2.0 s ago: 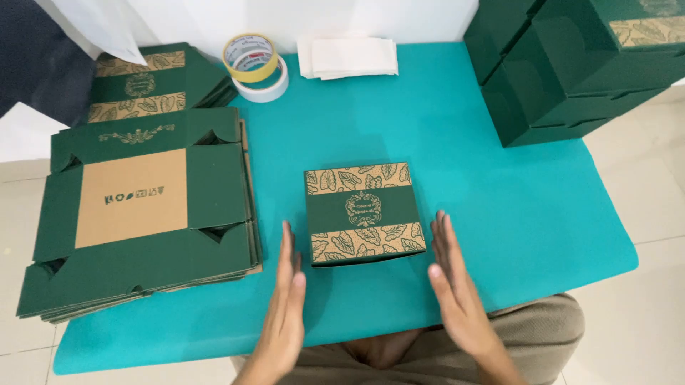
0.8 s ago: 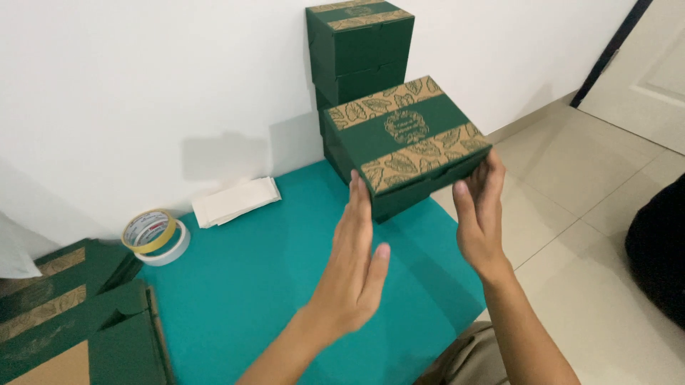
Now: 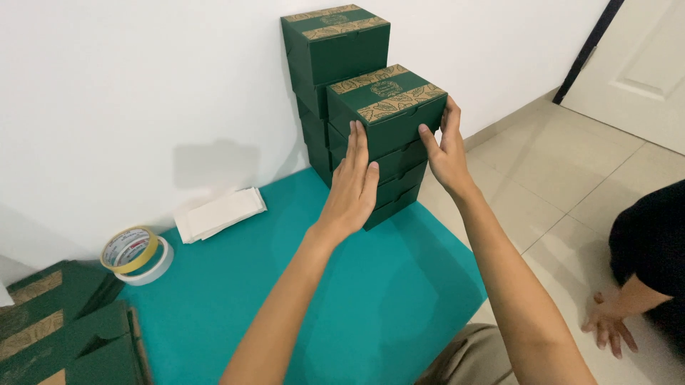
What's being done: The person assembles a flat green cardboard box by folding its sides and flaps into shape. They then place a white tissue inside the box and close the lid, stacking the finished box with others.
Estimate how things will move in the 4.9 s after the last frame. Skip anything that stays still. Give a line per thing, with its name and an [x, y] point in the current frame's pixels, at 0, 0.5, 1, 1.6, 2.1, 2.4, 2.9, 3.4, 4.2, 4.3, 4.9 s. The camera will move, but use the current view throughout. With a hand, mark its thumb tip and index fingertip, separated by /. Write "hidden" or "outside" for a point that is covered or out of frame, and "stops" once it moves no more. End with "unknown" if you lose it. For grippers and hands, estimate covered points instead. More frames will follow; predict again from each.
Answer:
assembled green box with leaf-patterned lid: [387, 109] [386, 109] [383, 109] [361, 129] stops
left hand: [374, 162]/[361, 123] [377, 166]/[363, 125] [376, 168]/[361, 128] [304, 328]/[307, 286] outside outside outside outside outside outside outside
right hand: [422, 124]/[441, 92] [420, 123]/[439, 91] [418, 125]/[437, 93] [329, 236]/[322, 227] [269, 355]/[261, 346] [268, 355]/[261, 349] [262, 366]/[255, 363] stops

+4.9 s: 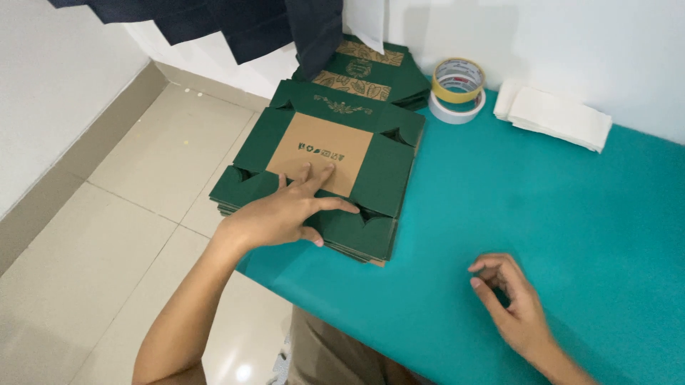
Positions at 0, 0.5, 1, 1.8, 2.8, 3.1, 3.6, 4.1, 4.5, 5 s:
flat green and brown cardboard box blank: [325, 137] [325, 137] [325, 137] [327, 134] [393, 94] [512, 138] [490, 274] [515, 266] [516, 261] [502, 251]
left hand: [316, 241]/[355, 208] [337, 245]/[358, 211] [334, 244]/[356, 211] [322, 227]/[340, 193] [301, 176]/[377, 118] [461, 248]/[432, 200] outside/[463, 365] outside [454, 377]/[475, 326] [464, 317]/[461, 307]
right hand: [475, 280]/[470, 271] [474, 284]/[467, 274] [473, 283]/[468, 275] [473, 280]/[468, 276] [485, 274]/[480, 265] [630, 266]/[664, 230] [580, 300]/[588, 273] [588, 293]/[589, 269] outside/[522, 362] [549, 357]/[552, 353]

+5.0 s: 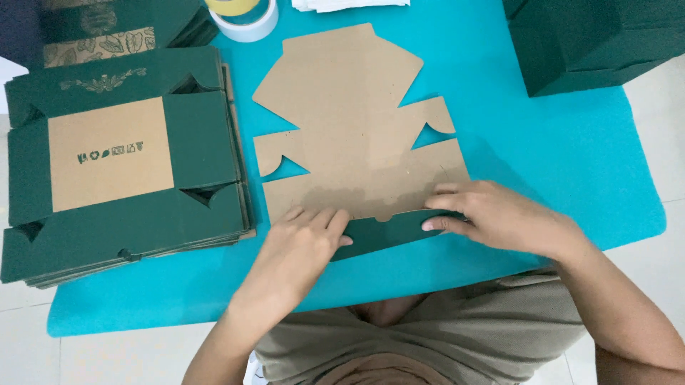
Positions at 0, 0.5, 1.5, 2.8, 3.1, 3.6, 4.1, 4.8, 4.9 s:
flat green and brown cardboard box blank: [356, 155] [356, 149] [361, 145] [351, 152] [355, 152] [362, 163] [355, 128] stops
left hand: [347, 238]/[338, 232] [342, 233]/[341, 213] [360, 276]/[377, 242] [351, 261]/[338, 218] [355, 260]/[338, 218] [345, 249]/[337, 240] [324, 132]/[322, 114] [347, 124]/[317, 110] [351, 126]/[317, 110]
right hand: [426, 231]/[431, 223] [427, 225]/[408, 206] [398, 278]/[383, 248] [397, 251]/[395, 206] [392, 262]/[395, 206] [448, 230]/[411, 218] [413, 124]/[420, 117] [378, 106]/[386, 96] [377, 108]/[392, 99]

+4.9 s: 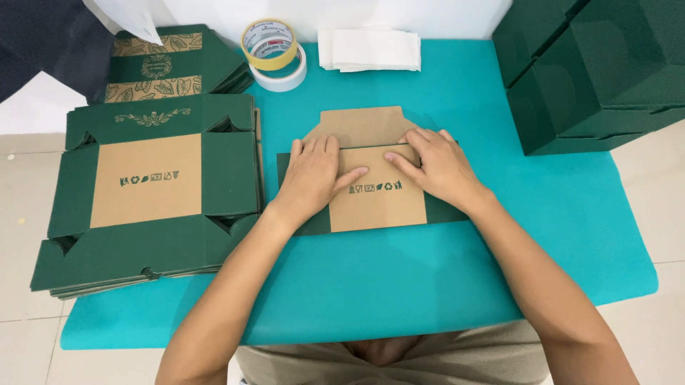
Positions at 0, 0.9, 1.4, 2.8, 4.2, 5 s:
flat green and brown cardboard box blank: [370, 174] [369, 179] [368, 182] [366, 191] [383, 233] [377, 194]
left hand: [365, 171]/[335, 155] [365, 177]/[337, 156] [356, 180]/[320, 171] [329, 218]/[316, 172] [357, 232]/[358, 224] [343, 205]/[329, 184]
right hand: [389, 157]/[402, 150] [383, 163]/[406, 151] [381, 165]/[403, 153] [383, 178]/[403, 160] [435, 316]/[416, 296] [399, 194]/[398, 167]

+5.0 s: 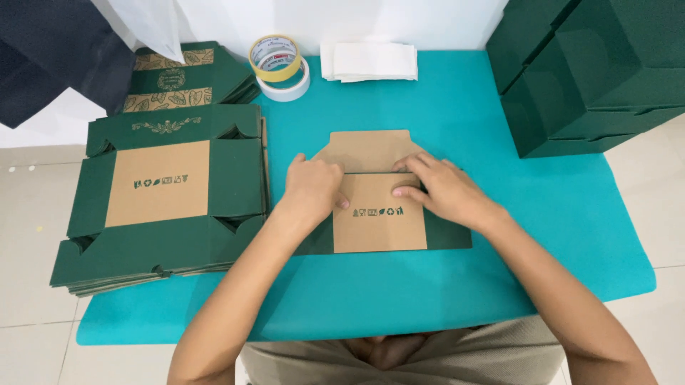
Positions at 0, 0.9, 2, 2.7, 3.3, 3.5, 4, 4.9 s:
left hand: [344, 208]/[331, 187] [376, 193]/[367, 159] [385, 195]/[379, 154] [386, 195]/[378, 155] [385, 197]/[377, 155] [385, 197]/[377, 156] [386, 196]/[378, 157] [401, 202]/[397, 204]
right hand: [397, 194]/[396, 169] [385, 227]/[400, 214] [440, 173]/[429, 157] [427, 188]/[430, 158] [422, 193]/[416, 173] [424, 202]/[416, 182] [433, 234]/[421, 213] [441, 212]/[432, 201]

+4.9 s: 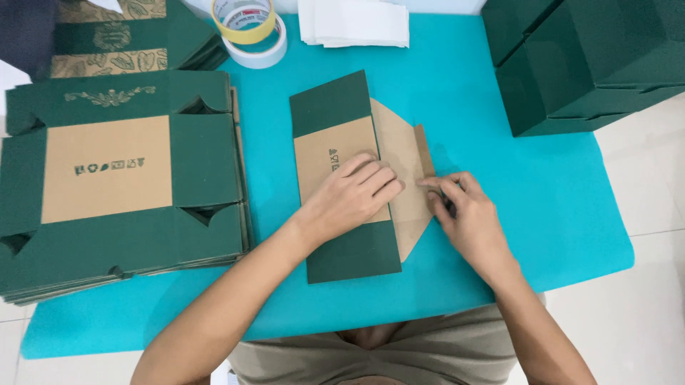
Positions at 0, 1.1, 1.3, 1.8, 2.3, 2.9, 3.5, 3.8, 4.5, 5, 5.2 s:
left hand: [395, 185]/[389, 187] [246, 206]/[273, 194] [245, 221]/[271, 197] [409, 232]/[405, 199] [410, 206]/[405, 189] [401, 201]/[412, 198] [386, 198]/[406, 180] [392, 199]/[408, 180] [363, 265]/[364, 249] [368, 250]/[363, 239] [364, 222]/[352, 232]
right hand: [434, 195]/[425, 183] [471, 180]/[467, 163] [464, 186]/[464, 181] [454, 234]/[459, 190] [454, 199]/[461, 190] [464, 215]/[460, 203] [434, 232]/[419, 204] [413, 243]/[397, 209] [428, 234]/[413, 204] [421, 235]/[418, 206] [406, 234]/[409, 206]

